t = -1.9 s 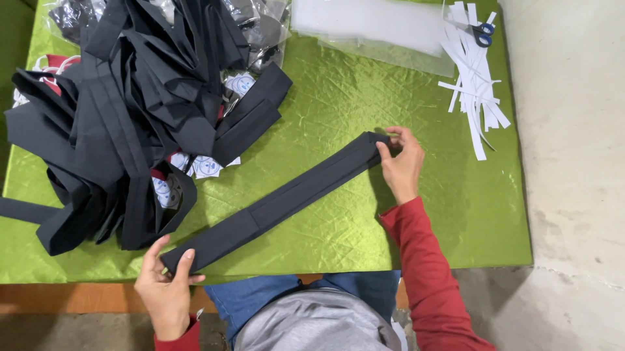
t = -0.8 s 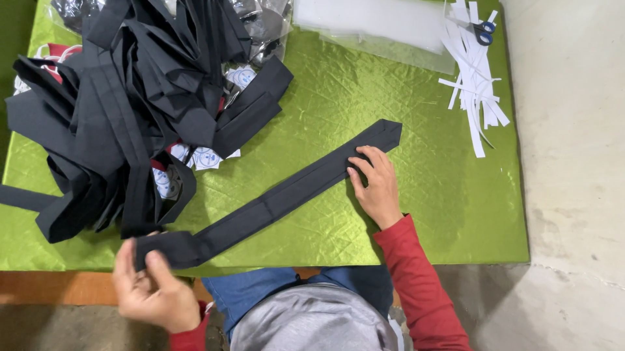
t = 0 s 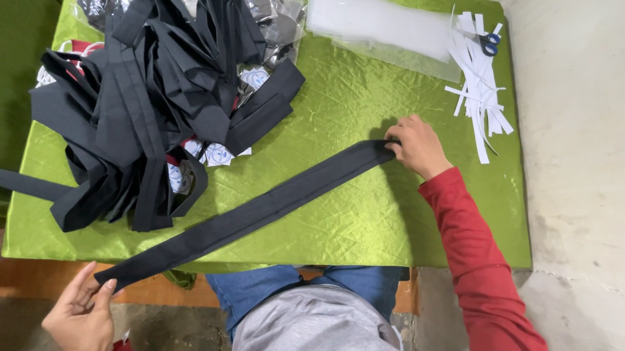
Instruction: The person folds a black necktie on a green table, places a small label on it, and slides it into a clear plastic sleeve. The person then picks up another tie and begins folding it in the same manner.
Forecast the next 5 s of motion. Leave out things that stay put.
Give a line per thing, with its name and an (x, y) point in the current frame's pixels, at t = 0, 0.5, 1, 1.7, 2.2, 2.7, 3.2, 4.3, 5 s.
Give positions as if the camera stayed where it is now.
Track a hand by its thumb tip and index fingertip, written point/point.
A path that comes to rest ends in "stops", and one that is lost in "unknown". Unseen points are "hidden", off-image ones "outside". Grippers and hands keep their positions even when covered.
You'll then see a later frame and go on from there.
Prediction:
left hand: (113, 279)/(93, 262) (104, 301)/(113, 291) (117, 277)/(111, 282) (110, 278)/(92, 277) (106, 276)/(87, 277) (98, 273)/(94, 270) (117, 271)/(97, 264) (112, 279)/(103, 276) (90, 282)/(58, 280)
right hand: (387, 146)/(390, 141) (405, 159)/(400, 154) (408, 169)/(396, 154) (411, 170)/(395, 152) (411, 171)/(394, 153) (401, 163)/(393, 150) (389, 159)/(390, 131) (376, 183)/(370, 158) (222, 284)/(216, 236)

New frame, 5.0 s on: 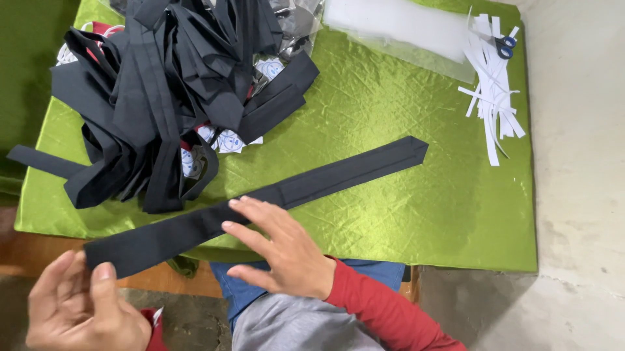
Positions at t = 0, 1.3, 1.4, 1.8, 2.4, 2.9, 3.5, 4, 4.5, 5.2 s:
black necktie: (259, 203) (352, 175) (352, 175) (353, 175) (353, 175) (351, 169) (341, 171) (350, 168) (352, 174) (355, 188)
left hand: (102, 261)/(72, 257) (304, 215)/(305, 201) (302, 214)/(304, 200) (303, 216)/(305, 201) (289, 217)/(301, 198) (292, 206)/(296, 191) (277, 194)/(287, 180) (284, 206)/(281, 187) (293, 214)/(283, 197) (315, 243)/(306, 220)
right hand: (231, 271)/(228, 223) (415, 152)/(427, 143) (416, 150)/(427, 142) (406, 161)/(409, 156) (412, 175)/(404, 159) (412, 164)/(404, 153) (410, 154)/(402, 139) (410, 132)/(413, 119) (404, 140)/(409, 128) (397, 128)/(407, 114)

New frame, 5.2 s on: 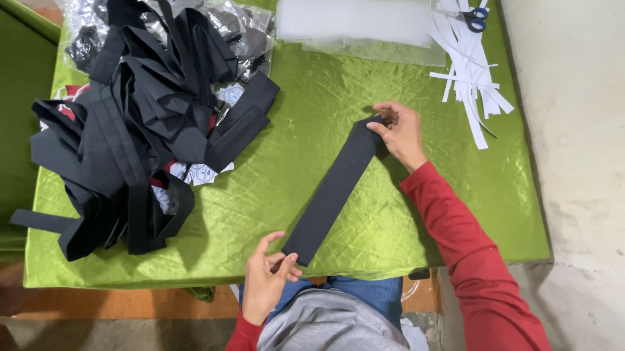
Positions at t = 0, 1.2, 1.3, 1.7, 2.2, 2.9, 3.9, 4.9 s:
black necktie: (334, 192) (342, 179) (336, 177) (325, 182) (323, 190) stops
left hand: (296, 254)/(287, 233) (331, 254)/(328, 238) (334, 257)/(327, 236) (310, 267)/(320, 252) (316, 271)/(325, 263) (324, 270)/(329, 268) (213, 173)/(196, 173) (231, 183)/(220, 176)
right hand: (366, 126)/(373, 110) (365, 132)/(373, 122) (357, 165)/(361, 147) (312, 225)/(316, 193) (319, 211)/(315, 184) (327, 143)/(346, 108) (381, 112)/(371, 114) (406, 105)/(397, 105)

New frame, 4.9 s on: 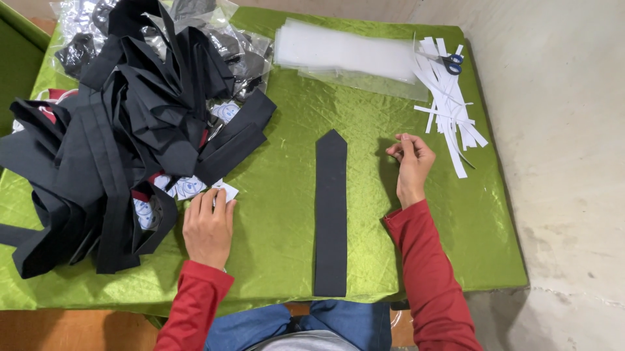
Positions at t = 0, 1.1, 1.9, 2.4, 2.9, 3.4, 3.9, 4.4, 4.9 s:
small white label with blue logo: (224, 192) (193, 181) (334, 175) (339, 167) stops
clear plastic sleeve: (364, 77) (364, 77) (364, 77) (364, 77) (364, 77) (367, 78) (361, 82) (359, 76) (349, 89)
left hand: (233, 202)/(222, 195) (182, 178)/(183, 175) (323, 178)/(324, 175) (328, 171)/(323, 181) (303, 118)/(307, 127) (306, 124)/(309, 133) (307, 127)/(310, 134) stops
right hand: (405, 137)/(397, 137) (405, 138)/(398, 139) (403, 140)/(395, 141) (400, 141)/(393, 142) (398, 137)/(392, 139) (393, 111)/(400, 99) (380, 116)/(389, 107) (374, 114)/(383, 102) (366, 123)/(384, 116)

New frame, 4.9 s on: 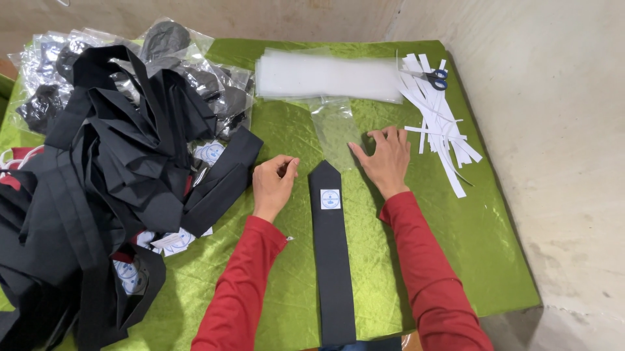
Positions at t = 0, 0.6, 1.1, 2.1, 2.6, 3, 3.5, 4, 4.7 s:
clear plastic sleeve: (332, 112) (333, 114) (330, 111) (326, 105) (320, 103) (323, 103) stops
left hand: (295, 161)/(298, 166) (305, 152)/(300, 145) (322, 157)/(303, 126) (317, 151)/(302, 125) (321, 150)/(306, 125) (322, 158)/(312, 131) (314, 158)/(308, 135) (311, 161)/(307, 138) (309, 173)/(312, 161)
right hand: (352, 146)/(370, 137) (358, 133)/(360, 141) (356, 131)/(355, 139) (336, 163)/(345, 150) (339, 157)/(345, 155) (340, 155)/(342, 158) (336, 157)/(345, 162) (336, 160)/(345, 160) (343, 165)/(347, 165)

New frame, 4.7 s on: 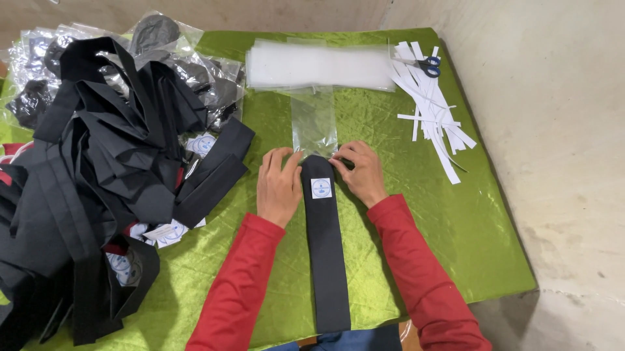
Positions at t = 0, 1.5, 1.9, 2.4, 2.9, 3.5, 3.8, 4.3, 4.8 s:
clear plastic sleeve: (312, 101) (309, 124) (311, 136) (316, 151) (315, 160) stops
clear plastic sleeve: hidden (326, 77) (326, 89) (329, 100) (335, 101) (331, 85) (328, 69) stops
left hand: (298, 169)/(301, 157) (354, 302)/(343, 281) (351, 333)/(338, 290) (334, 323)/(333, 300) (346, 319)/(335, 258) (339, 319)/(333, 269) (339, 315)/(333, 268) (342, 316)/(334, 267) (331, 310)/(325, 291)
right hand: (331, 160)/(335, 160) (331, 183)/(333, 178) (335, 196)/(336, 192) (335, 217)/(337, 211) (365, 196)/(359, 186) (344, 119)/(341, 106) (343, 109)/(336, 93) (343, 129)/(340, 109) (333, 239)/(327, 224)

